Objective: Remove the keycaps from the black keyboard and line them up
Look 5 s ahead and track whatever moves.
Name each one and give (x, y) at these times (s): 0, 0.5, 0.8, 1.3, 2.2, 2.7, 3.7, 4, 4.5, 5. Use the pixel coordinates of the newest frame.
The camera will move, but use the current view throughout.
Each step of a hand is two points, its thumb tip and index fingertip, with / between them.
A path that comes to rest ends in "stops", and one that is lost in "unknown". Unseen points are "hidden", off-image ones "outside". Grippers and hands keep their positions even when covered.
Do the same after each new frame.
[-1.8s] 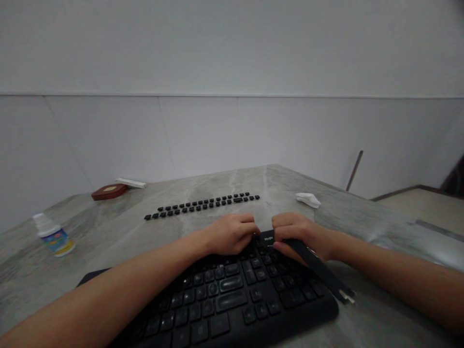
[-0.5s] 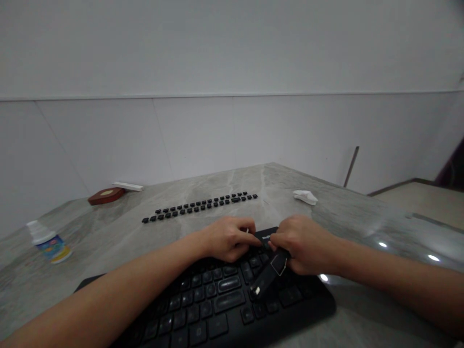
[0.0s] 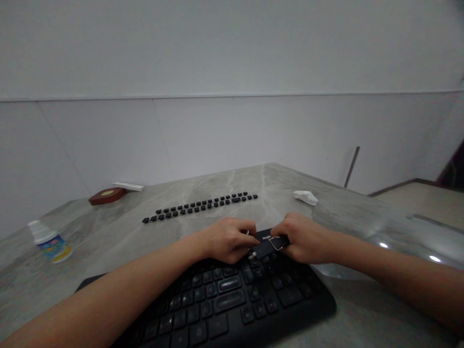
black keycap puller tool: (270, 246) (270, 233) (269, 231) (272, 230) (270, 220) (274, 231) (268, 242) (271, 228) (272, 216) (275, 217)
left hand: (245, 246)/(258, 249) (245, 244)/(262, 249) (246, 244)/(262, 249) (246, 243)/(262, 248) (251, 250)/(275, 252) (251, 250)/(275, 250) (248, 254)/(255, 256) (251, 250)/(273, 253) (255, 251)/(276, 251) (256, 252)/(276, 252)
right hand: (284, 246)/(287, 254) (273, 246)/(290, 244) (272, 246)/(294, 245) (274, 248)/(294, 250) (273, 244)/(287, 244) (276, 247)/(298, 247) (279, 247)/(289, 259) (272, 246)/(296, 245) (271, 238)/(283, 243) (273, 239)/(284, 241)

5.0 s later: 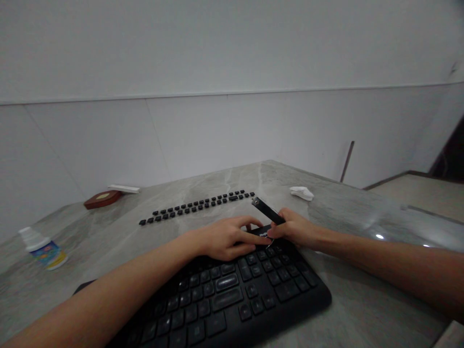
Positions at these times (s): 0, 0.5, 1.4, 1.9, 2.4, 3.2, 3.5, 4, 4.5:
black keycap puller tool: (271, 214) (272, 214) (286, 212) (276, 213) (278, 213) (280, 216) (281, 218) stops
left hand: (253, 250)/(273, 248) (253, 250)/(273, 247) (265, 248)/(272, 245) stops
right hand: (270, 236)/(281, 238) (270, 235)/(281, 238) (261, 221)/(270, 235) (256, 238)/(271, 252) (260, 231)/(278, 241) (261, 231)/(280, 249) (260, 233)/(281, 249) stops

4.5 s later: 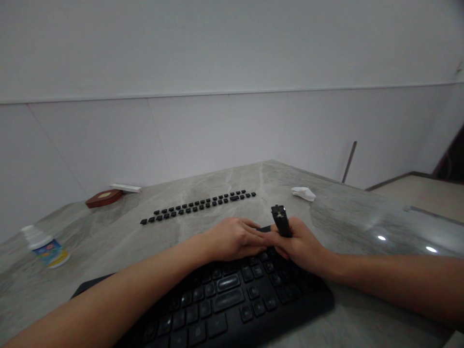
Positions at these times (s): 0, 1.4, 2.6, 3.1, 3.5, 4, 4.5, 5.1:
black keycap puller tool: (282, 222) (292, 212) (290, 216) (281, 237) (269, 240) (275, 183) (267, 186) (266, 187)
black keycap: hidden hidden (253, 224) (256, 228) (257, 226) (258, 181) (259, 192) (258, 194)
left hand: (265, 250)/(275, 252) (266, 249)/(278, 247) (262, 235)/(256, 223) (261, 236)/(254, 230) (259, 233)/(253, 226) (259, 232)/(254, 222) (253, 228)/(255, 222) (251, 227)/(254, 223)
right hand: (264, 236)/(282, 251) (268, 228)/(285, 246) (266, 215)/(265, 225) (263, 229)/(260, 231) (267, 229)/(271, 233) (262, 187)/(266, 188) (262, 193)/(265, 194) (261, 194)/(263, 195)

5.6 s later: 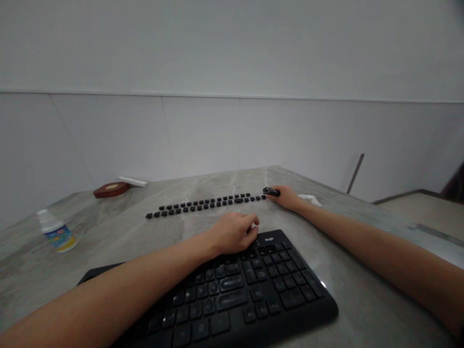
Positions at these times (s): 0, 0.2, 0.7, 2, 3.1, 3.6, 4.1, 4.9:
black keycap puller tool: (272, 191) (272, 194) (282, 186) (338, 259) (316, 257) (294, 225) (302, 218) (292, 209)
left hand: (256, 230)/(257, 228) (256, 231)/(258, 230) (255, 230)/(256, 232) (255, 243)/(275, 249) (254, 244)/(273, 251) (253, 244)/(273, 251) (255, 241)/(267, 252) (260, 252)/(293, 257)
right hand: (267, 197)/(268, 198) (270, 197)/(265, 195) (273, 184)/(275, 189) (288, 251)/(301, 260) (288, 247)/(302, 251) (287, 243)/(305, 244) (283, 241)/(303, 252) (278, 230)/(298, 239)

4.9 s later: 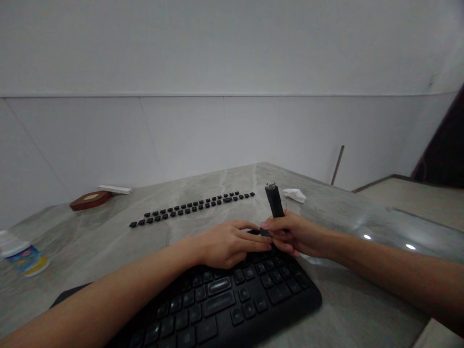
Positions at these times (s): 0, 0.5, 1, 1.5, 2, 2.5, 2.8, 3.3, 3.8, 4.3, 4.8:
black keycap puller tool: (276, 205) (285, 203) (285, 200) (292, 196) (299, 204) (268, 242) (265, 245) (264, 184) (260, 183) stops
black keycap: hidden hidden hidden hidden (245, 232) (247, 228) (248, 231) (253, 187) (257, 188) (258, 194) (258, 194)
left hand: (247, 251)/(279, 252) (245, 251)/(274, 252) (247, 250)/(272, 254) (236, 226)/(257, 233) (247, 238)/(248, 236) (244, 230)/(246, 231) (245, 233)/(248, 233) (239, 225)/(247, 215) (238, 225)/(245, 219) (238, 226)/(244, 222) (237, 225)/(244, 223)
right hand: (263, 227)/(282, 234) (272, 228)/(289, 233) (271, 227)/(287, 229) (272, 219)/(291, 224) (266, 211)/(276, 228) (256, 234)/(247, 229) (253, 235)/(249, 226) (254, 191)/(254, 189) (260, 191)/(257, 189) (259, 191)/(259, 193) (258, 191)/(258, 193)

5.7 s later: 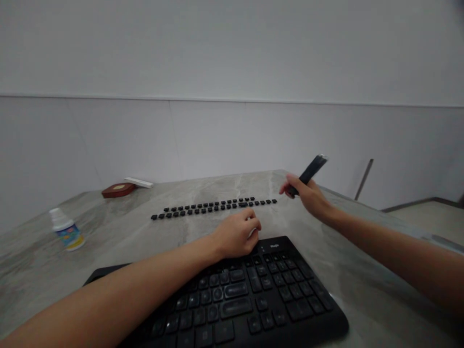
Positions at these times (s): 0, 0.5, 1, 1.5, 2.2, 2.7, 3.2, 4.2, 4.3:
black keycap puller tool: (308, 174) (333, 253) (338, 290) (325, 284) (291, 237) (289, 239) (297, 218) (314, 217) (315, 216)
left hand: (254, 234)/(261, 233) (275, 276)/(285, 267) (274, 276)/(287, 267) (275, 277)/(293, 265) (277, 276)/(296, 262) (277, 276)/(296, 262) (281, 280)/(301, 253) (285, 279)/(303, 254) (285, 280)/(303, 255)
right hand: (287, 178)/(282, 195) (293, 247)/(300, 254) (302, 257)/(321, 261) (303, 256)/(316, 260) (296, 249)/(290, 244) (297, 250)/(295, 251) (302, 245)/(289, 236) (302, 244)/(300, 240) (304, 244)/(302, 241)

